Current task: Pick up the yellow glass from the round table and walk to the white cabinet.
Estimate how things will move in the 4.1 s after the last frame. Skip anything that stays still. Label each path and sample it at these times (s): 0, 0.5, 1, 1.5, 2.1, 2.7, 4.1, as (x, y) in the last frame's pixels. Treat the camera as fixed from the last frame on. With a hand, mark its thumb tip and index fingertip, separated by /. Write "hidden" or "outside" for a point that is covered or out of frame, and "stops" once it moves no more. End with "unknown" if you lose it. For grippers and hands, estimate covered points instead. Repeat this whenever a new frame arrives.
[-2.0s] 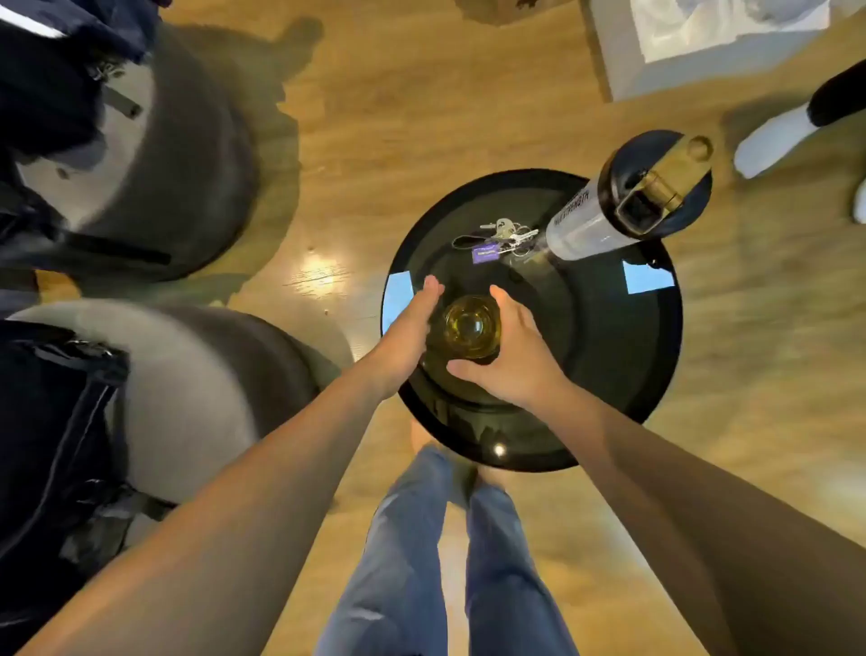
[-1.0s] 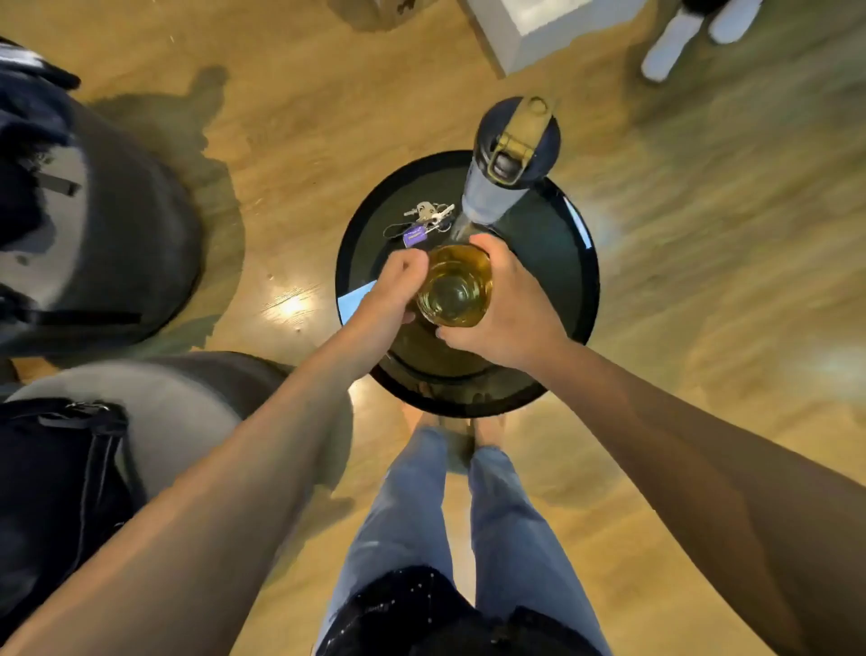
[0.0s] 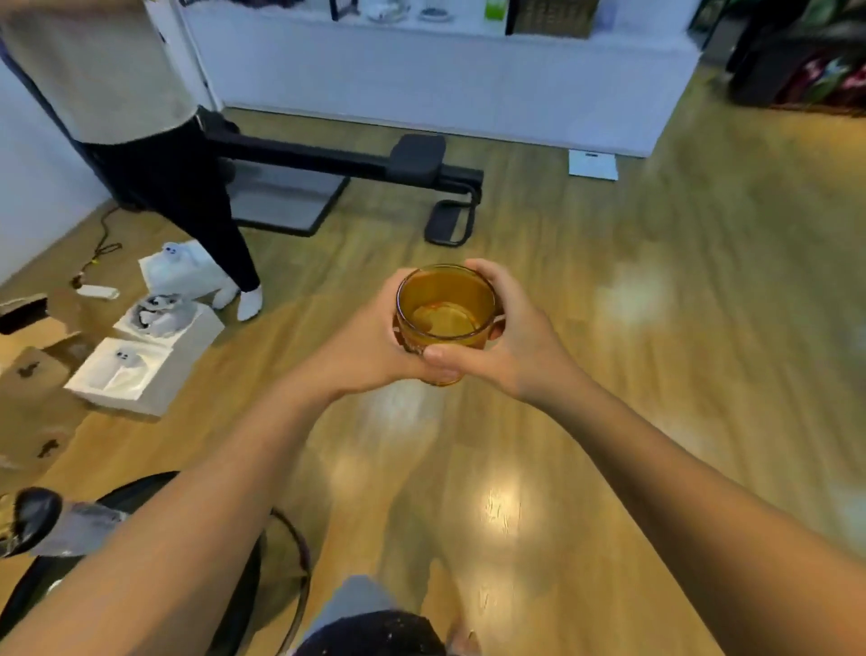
amber yellow glass: (445, 315) (540, 169) (554, 73) (566, 1) outside outside outside
left hand: (457, 380)/(447, 283) (556, 187)/(542, 146) (565, 82)/(554, 55) (576, 10)/outside outside outside outside
right hand: (421, 353)/(459, 260) (527, 169)/(553, 132) (549, 64)/(568, 47) outside outside outside outside

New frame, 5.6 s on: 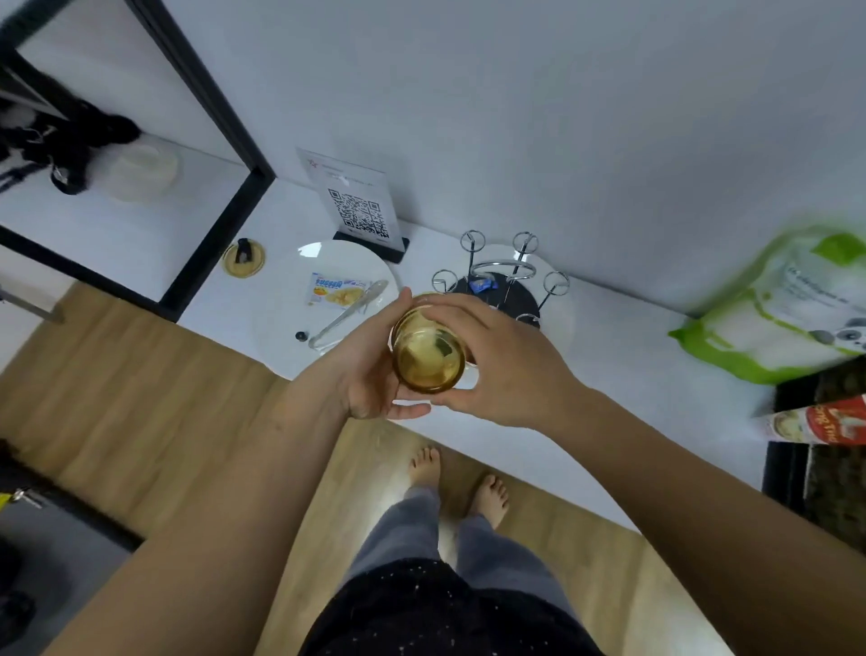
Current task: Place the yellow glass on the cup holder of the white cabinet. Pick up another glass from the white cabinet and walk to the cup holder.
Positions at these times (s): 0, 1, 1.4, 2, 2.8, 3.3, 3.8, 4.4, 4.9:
amber yellow glass: (430, 350) (477, 324) (474, 340) (469, 340) (474, 340) (496, 349) stops
left hand: (414, 289)/(446, 348) (460, 320)/(462, 289) (459, 333)/(461, 307) (457, 331)/(455, 305) (472, 307)/(476, 276) (675, 330)/(683, 314) unknown
right hand: (422, 398)/(418, 308) (454, 338)/(479, 292) (450, 347)/(476, 308) (449, 349)/(475, 301) (486, 336)/(525, 282) (676, 345)/(694, 331) unknown

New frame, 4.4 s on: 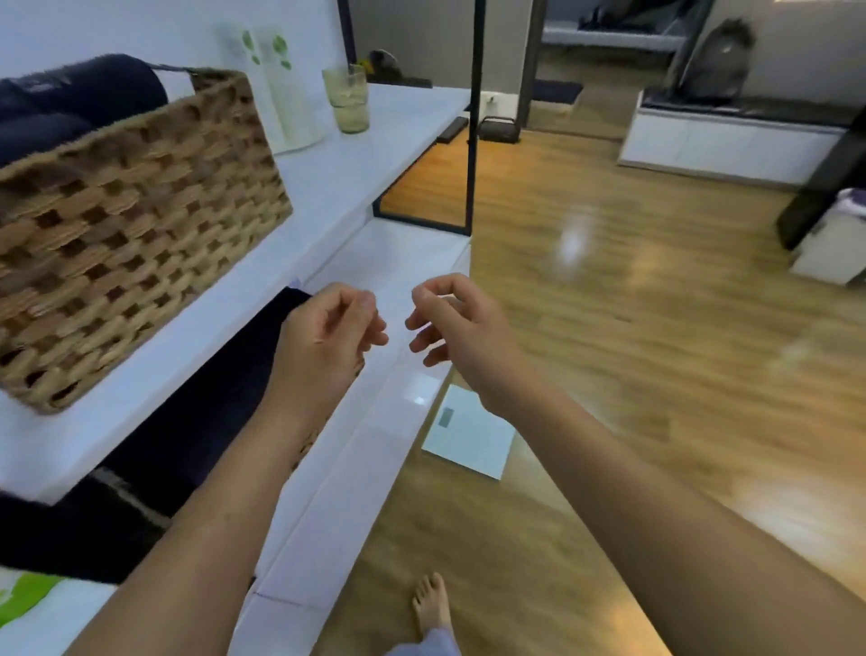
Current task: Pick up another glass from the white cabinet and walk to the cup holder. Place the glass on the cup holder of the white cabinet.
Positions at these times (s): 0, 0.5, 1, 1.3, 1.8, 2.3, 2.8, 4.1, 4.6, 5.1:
left hand: (369, 292)/(379, 322) (401, 175)/(402, 209) (387, 107)/(395, 124) (373, 103)/(376, 114) (366, 100)/(321, 90) (374, 94)/(339, 87) (401, 92)/(352, 80) unknown
right hand: (415, 291)/(415, 306) (466, 154)/(449, 186) (432, 84)/(426, 107) (414, 83)/(411, 99) (355, 116)/(359, 89) (358, 113)/(354, 96) (382, 128)/(354, 94) unknown

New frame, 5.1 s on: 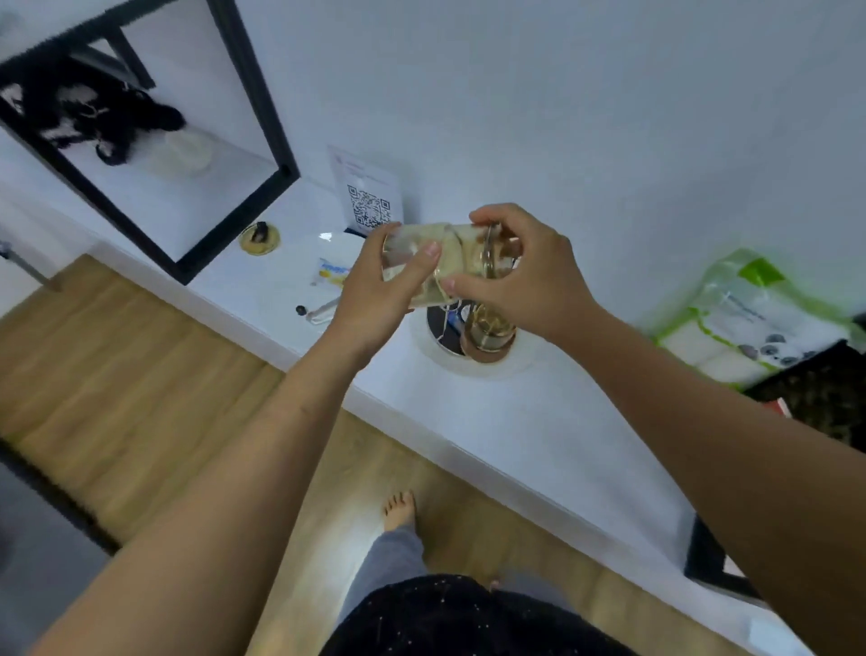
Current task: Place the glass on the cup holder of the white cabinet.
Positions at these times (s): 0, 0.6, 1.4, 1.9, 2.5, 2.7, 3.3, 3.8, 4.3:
pale yellow-green tumbler: (449, 262) (446, 199) (429, 247) (428, 257) (431, 253) (434, 253) (444, 260) (440, 260) (430, 252)
left hand: (435, 241)/(408, 223) (448, 178)/(439, 164) (436, 271)/(440, 235) (433, 280)/(440, 246) (437, 274)/(443, 237) (435, 278)/(441, 241) (439, 275)/(443, 241) (436, 277)/(432, 236) (378, 218)/(367, 180)
right hand: (441, 282)/(467, 221) (432, 226)/(431, 159) (426, 270)/(425, 218) (431, 280)/(428, 227) (433, 274)/(431, 223) (438, 270)/(436, 220) (475, 248)/(473, 236) (471, 242)/(472, 234) (414, 208)/(415, 202)

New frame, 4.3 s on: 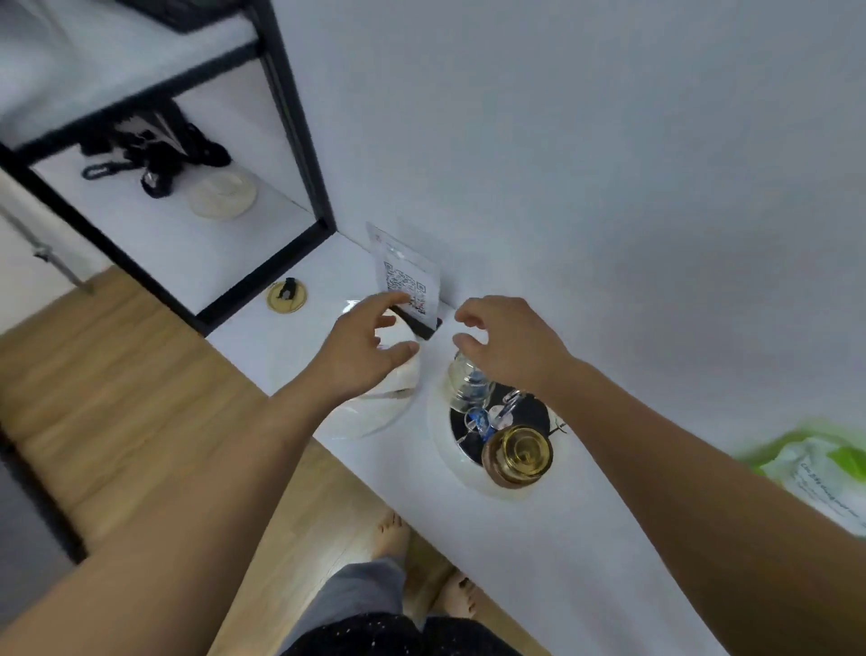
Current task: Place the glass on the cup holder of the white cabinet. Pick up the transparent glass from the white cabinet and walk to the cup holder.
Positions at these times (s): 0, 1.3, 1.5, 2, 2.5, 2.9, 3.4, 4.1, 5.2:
left hand: (416, 341)/(409, 293) outside outside outside outside outside outside outside outside
right hand: (457, 334)/(458, 321) outside outside outside outside outside outside outside outside

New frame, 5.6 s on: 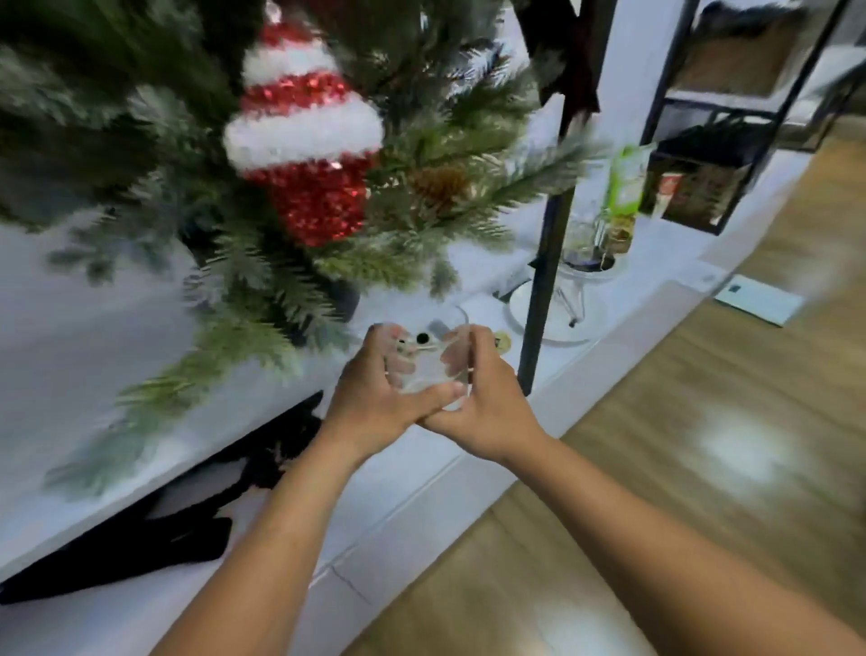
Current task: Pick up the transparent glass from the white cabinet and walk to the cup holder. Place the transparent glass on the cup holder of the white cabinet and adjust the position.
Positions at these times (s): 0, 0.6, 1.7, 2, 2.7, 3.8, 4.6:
clear glass with face print: (429, 354) (697, 290) (822, 169) (790, 151) (698, 143) (586, 193) (593, 221)
left hand: (461, 393)/(418, 340) (747, 319)/(687, 275) (845, 181)/(812, 162) (820, 153)/(778, 149) (697, 127)/(690, 156) (607, 205)/(606, 212) (605, 207)/(603, 212)
right hand: (416, 410)/(452, 357) (682, 331)/(713, 287) (806, 191)/(831, 171) (786, 167)/(798, 143) (703, 146)/(706, 126) (601, 196)/(575, 183) (605, 223)/(580, 215)

